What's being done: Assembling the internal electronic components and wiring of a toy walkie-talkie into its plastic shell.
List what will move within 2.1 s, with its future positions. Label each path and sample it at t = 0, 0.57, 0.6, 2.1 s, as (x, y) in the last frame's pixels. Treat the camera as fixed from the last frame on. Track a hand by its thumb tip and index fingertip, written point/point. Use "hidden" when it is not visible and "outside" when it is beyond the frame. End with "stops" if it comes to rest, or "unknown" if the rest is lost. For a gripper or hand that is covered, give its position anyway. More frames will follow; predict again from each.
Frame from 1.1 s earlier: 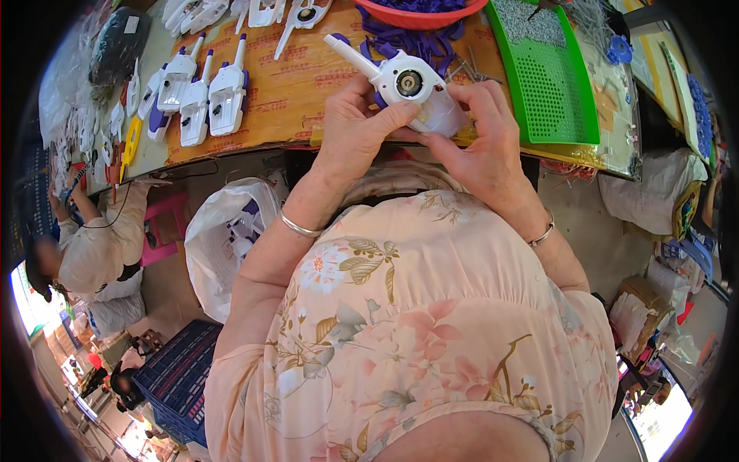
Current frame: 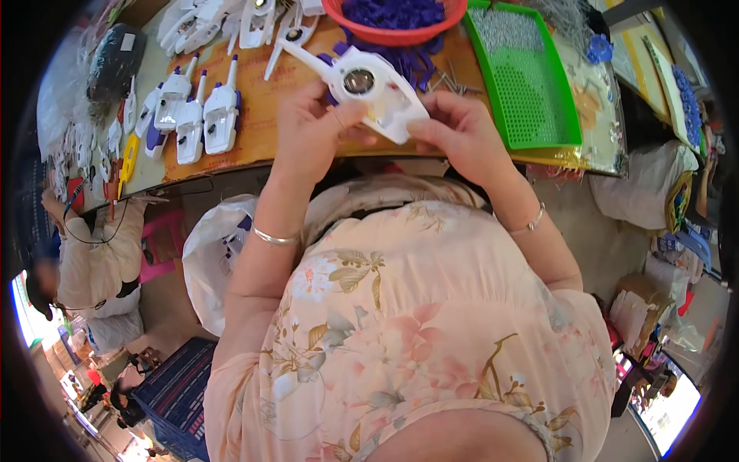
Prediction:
white toy walkie-talkie with purple knob: (369, 90) (405, 125) (405, 122) (396, 132)
left hand: (364, 101)/(366, 80) (398, 143)/(401, 97) (398, 140)/(398, 93) (389, 71)/(392, 70)
right hand: (412, 120)/(409, 113) (407, 120)/(403, 103) (412, 112)/(409, 97) (399, 132)/(413, 109)

